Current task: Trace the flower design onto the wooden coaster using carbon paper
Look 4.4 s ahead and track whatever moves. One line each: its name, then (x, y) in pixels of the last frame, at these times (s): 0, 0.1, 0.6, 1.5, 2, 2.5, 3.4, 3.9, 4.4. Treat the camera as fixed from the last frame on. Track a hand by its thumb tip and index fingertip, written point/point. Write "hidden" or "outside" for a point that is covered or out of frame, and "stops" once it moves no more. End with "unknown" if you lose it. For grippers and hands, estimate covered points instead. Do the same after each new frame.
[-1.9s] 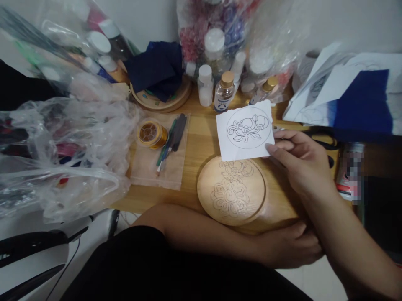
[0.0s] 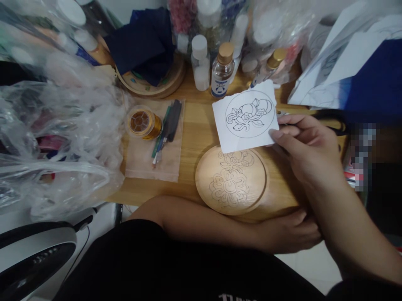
white paper with flower design: (246, 116) (246, 117) (245, 117) (229, 143) stops
large blue carbon paper sheet: (377, 85) (377, 85) (377, 85) (377, 85) (377, 85) outside outside stops
left hand: (310, 237)/(324, 229) (308, 237)/(322, 228) (309, 237)/(320, 232) (312, 241)/(319, 230) (312, 240)/(314, 226) (318, 241)/(316, 226) (311, 240)/(309, 226) unknown
right hand: (267, 132)/(278, 123) (267, 133)/(277, 123) (267, 132)/(277, 122) (315, 113)/(305, 120) (326, 121)/(346, 110) (348, 108)/outside (334, 102)/(331, 103) (283, 110)/(274, 91) (102, 104)/(98, 78)

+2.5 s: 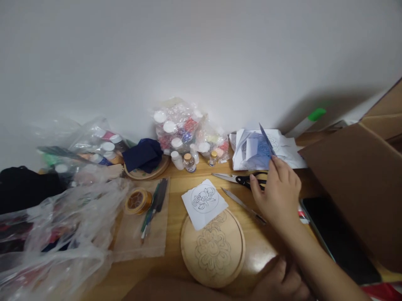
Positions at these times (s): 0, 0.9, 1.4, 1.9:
large blue carbon paper sheet: (266, 144) (274, 150) stops
right hand: (253, 174)/(267, 156) (250, 170)/(253, 169) (218, 183)/(213, 173) (115, 194)/(116, 178)

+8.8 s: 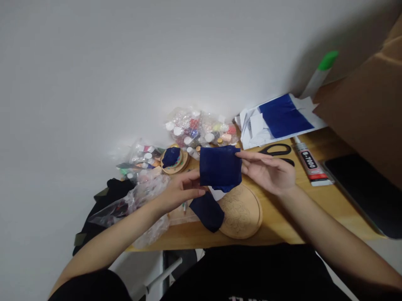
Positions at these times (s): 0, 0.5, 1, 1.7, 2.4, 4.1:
ragged-edged blue carbon paper piece: (224, 176) (230, 179) (235, 182) (239, 185) (221, 216) hidden
crumpled blue carbon paper piece: (171, 156) (171, 156) (170, 157) (48, 135) hidden hidden
rectangular blue carbon paper piece: (219, 166) (224, 173) (229, 181) (235, 185) (211, 224) hidden
left hand: (208, 192)/(218, 178) (170, 161)/(167, 154) (171, 164)/(170, 157) (101, 146)/(117, 149) unknown

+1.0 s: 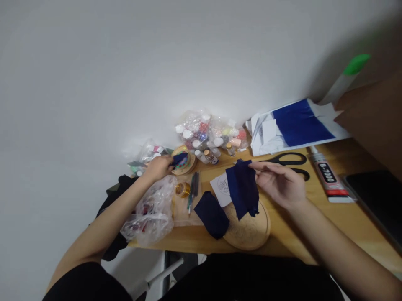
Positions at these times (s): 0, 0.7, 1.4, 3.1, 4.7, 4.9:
ragged-edged blue carbon paper piece: (244, 191) (248, 194) (227, 224) hidden (235, 217) (196, 210)
crumpled blue carbon paper piece: (179, 159) (77, 147) hidden hidden (163, 169) (135, 193)
rectangular blue carbon paper piece: (237, 189) (242, 196) (213, 241) hidden (199, 243) (165, 237)
left hand: (180, 166)/(178, 159) (118, 151)/(131, 152) unknown
right hand: (266, 165)/(253, 165) (262, 169)/(256, 165) (228, 193)/(221, 195) unknown

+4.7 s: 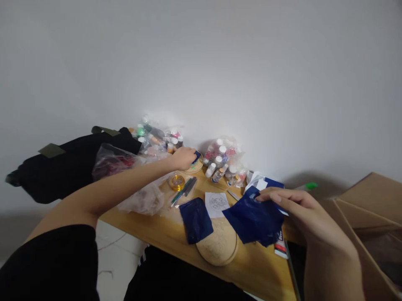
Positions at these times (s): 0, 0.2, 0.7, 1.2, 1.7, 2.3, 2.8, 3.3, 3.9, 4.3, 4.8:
ragged-edged blue carbon paper piece: (263, 217) (240, 199) (216, 184) (221, 195) (225, 209) (217, 197) (224, 189) (229, 205) (231, 207) (230, 208) (205, 177)
crumpled blue carbon paper piece: (196, 156) (187, 157) (187, 157) (187, 157) hidden hidden hidden hidden hidden hidden hidden
rectangular blue carbon paper piece: (244, 219) (225, 202) (205, 178) (192, 147) (193, 155) (193, 156) (191, 158) (191, 158) (191, 158) (191, 158) hidden
left hand: (206, 164)/(205, 158) (214, 154)/(216, 168) (199, 169)/(192, 172) (190, 139)/(186, 138) (193, 150)/(188, 147) (193, 153)/(189, 149) (220, 203)/(218, 200) (220, 221)/(216, 220) (222, 233)/(216, 230) (190, 228)/(189, 230) (177, 222)/(177, 228)
right hand: (268, 196)/(258, 198) (262, 180)/(252, 181) (254, 182)/(237, 168) (254, 192)/(236, 182) (252, 201)/(233, 192) (251, 198)/(235, 186) (277, 220)/(263, 182) (247, 207)/(242, 208) (248, 200)/(247, 212) (233, 198)/(245, 211) unknown

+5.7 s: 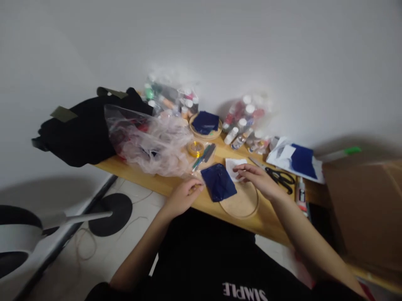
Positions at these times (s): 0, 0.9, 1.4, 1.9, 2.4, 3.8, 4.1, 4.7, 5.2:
dark blue carbon paper piece: (219, 182) (234, 184) (224, 170) (216, 161) (213, 166) (220, 171) stops
left hand: (202, 188)/(205, 189) (219, 188)/(220, 186) (212, 178)/(216, 171) (210, 172)/(212, 163) (209, 177)/(208, 166) (212, 181)/(215, 172) (213, 180)/(216, 171) (222, 196)/(222, 183) (224, 199)/(224, 186)
right hand: (235, 171)/(233, 171) (251, 208)/(245, 198) (254, 189)/(247, 187) (250, 183)/(244, 182) (252, 187)/(245, 182) (250, 184)/(243, 178) stops

